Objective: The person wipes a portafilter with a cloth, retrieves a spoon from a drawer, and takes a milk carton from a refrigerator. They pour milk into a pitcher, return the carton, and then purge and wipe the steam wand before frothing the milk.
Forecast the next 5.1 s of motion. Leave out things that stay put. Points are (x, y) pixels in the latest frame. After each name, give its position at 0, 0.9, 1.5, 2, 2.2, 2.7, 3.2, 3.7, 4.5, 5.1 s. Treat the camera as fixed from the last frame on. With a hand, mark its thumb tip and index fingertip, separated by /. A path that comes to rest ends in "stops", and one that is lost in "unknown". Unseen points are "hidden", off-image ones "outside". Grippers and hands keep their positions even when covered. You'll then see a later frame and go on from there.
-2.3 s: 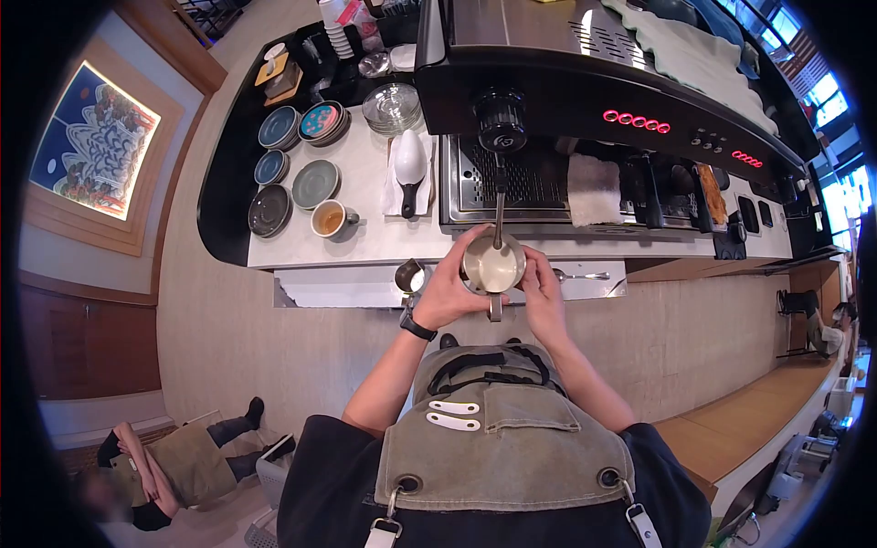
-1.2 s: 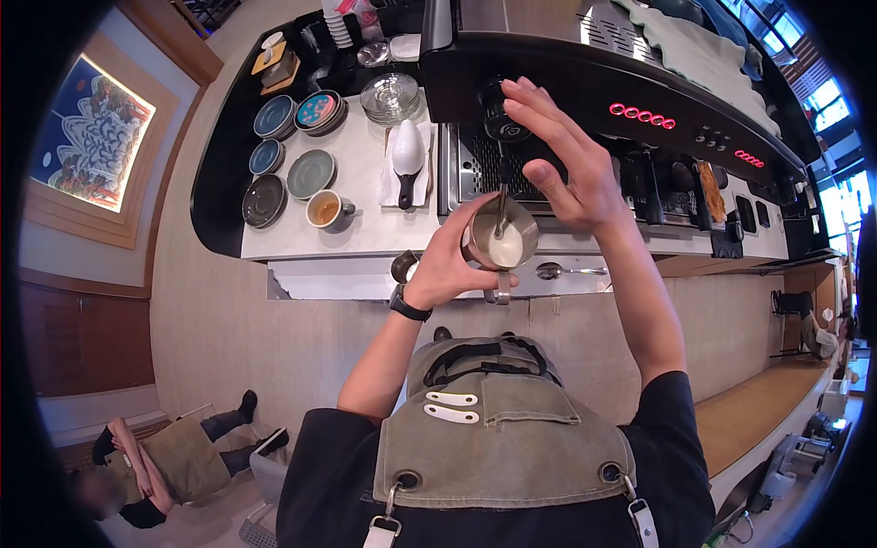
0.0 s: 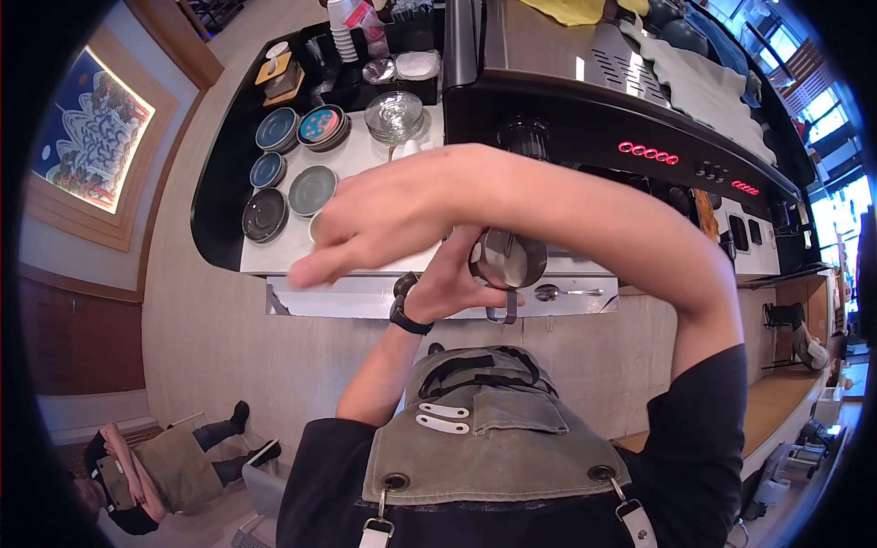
right hand: (299, 283)/(346, 261) (560, 253)/(510, 235) (555, 254)/(504, 239) (555, 255)/(504, 241) (555, 256)/(503, 240) (553, 256)/(503, 240) stops

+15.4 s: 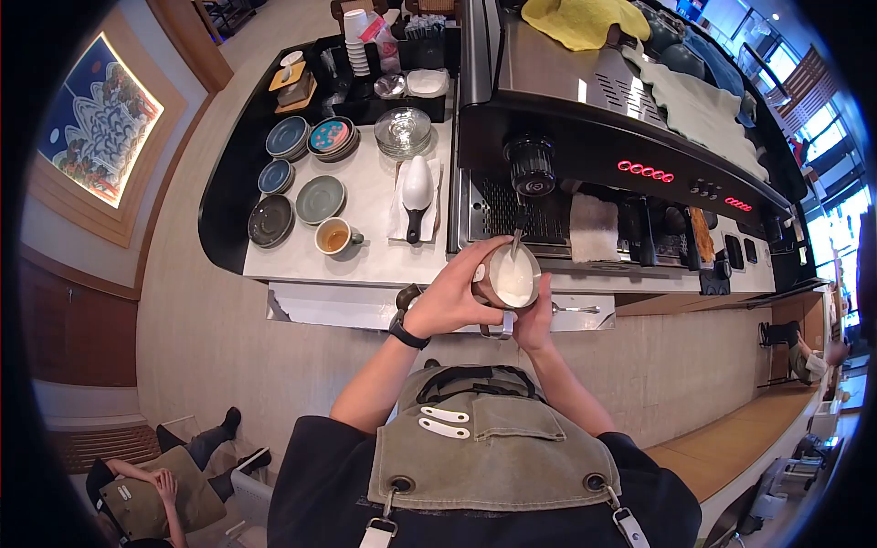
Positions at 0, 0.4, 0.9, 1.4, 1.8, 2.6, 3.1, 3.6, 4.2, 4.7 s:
right hand: (546, 274)/(504, 260) (546, 274)/(506, 259) (573, 230)/(570, 197) (534, 200)/(526, 158) (543, 198)/(531, 162) (513, 173)/(560, 169) (563, 165)/(531, 172) (612, 215)/(575, 217) (554, 268)/(509, 247) (555, 265)/(508, 247)

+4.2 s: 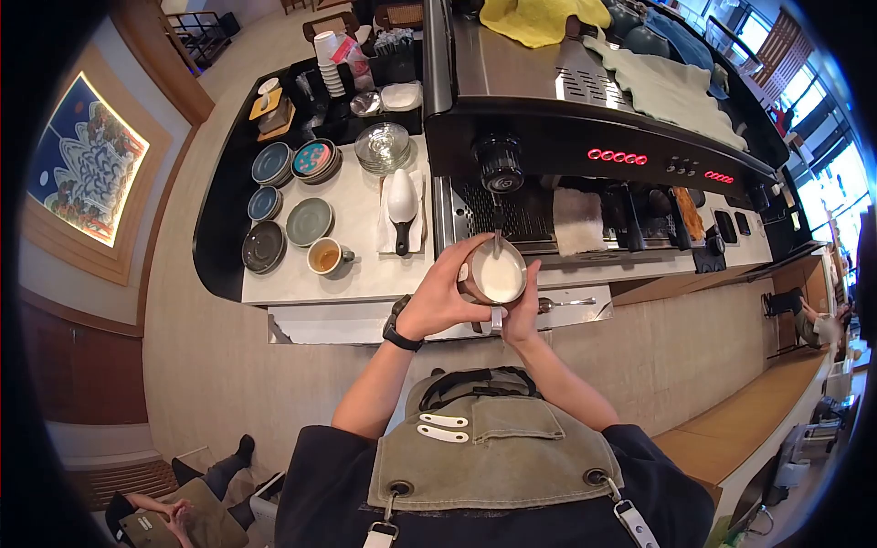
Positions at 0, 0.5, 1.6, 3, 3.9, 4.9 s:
steel milk pitcher with milk: (495, 271) (499, 272) (498, 273) (447, 318) (416, 312) (435, 320)
small steel pitcher: (401, 306) (401, 306) (401, 306) (403, 311) (374, 316) (373, 315)
white cleaning cloth: (578, 221) (578, 221) (578, 221) (578, 221) (578, 221) (598, 305)
left hand: (495, 315)/(488, 236) (495, 314)/(487, 235) (499, 316)/(486, 235) (425, 335)/(400, 288) (386, 328)/(357, 298) (578, 314)/(568, 287)
right hand: (538, 263)/(494, 248) (539, 261)/(493, 248) (538, 261)/(492, 248) (444, 343)/(467, 302) (412, 334)/(437, 297) (622, 261)/(615, 260)

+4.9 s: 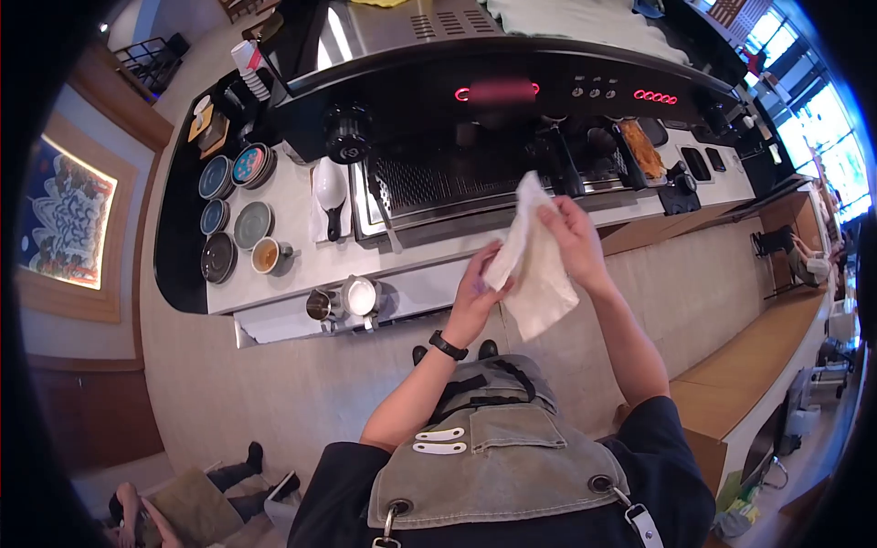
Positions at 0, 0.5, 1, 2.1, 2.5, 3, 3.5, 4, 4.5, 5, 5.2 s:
steel steam wand: (385, 216) (385, 216) hidden (370, 174) (385, 206) (380, 190) (375, 173) (416, 195) (427, 145) hidden hidden
white cleaning cloth: (534, 263) (468, 305) (394, 191) (413, 210) (413, 248) (414, 208) (414, 233) (441, 244) (556, 299) (593, 278) (597, 276)
left hand: (502, 276)/(491, 248) (447, 292)/(432, 287) (376, 170)/(355, 186) (376, 180)/(365, 193) (378, 182)/(366, 192) (374, 180)/(367, 190) (376, 179)/(368, 187) (412, 176)/(394, 182) (433, 151)/(411, 162) (319, 146)/(348, 148) (319, 157)/(362, 139)
right hand: (544, 210)/(539, 210) (488, 275)/(456, 284) (375, 219)/(375, 181) (383, 206)/(372, 187) (401, 255)/(392, 231) (378, 233)/(378, 205) (391, 242)/(385, 218) (435, 239)/(428, 223) (596, 261)/(552, 265) (629, 276)/(599, 260) (629, 273)/(597, 256)

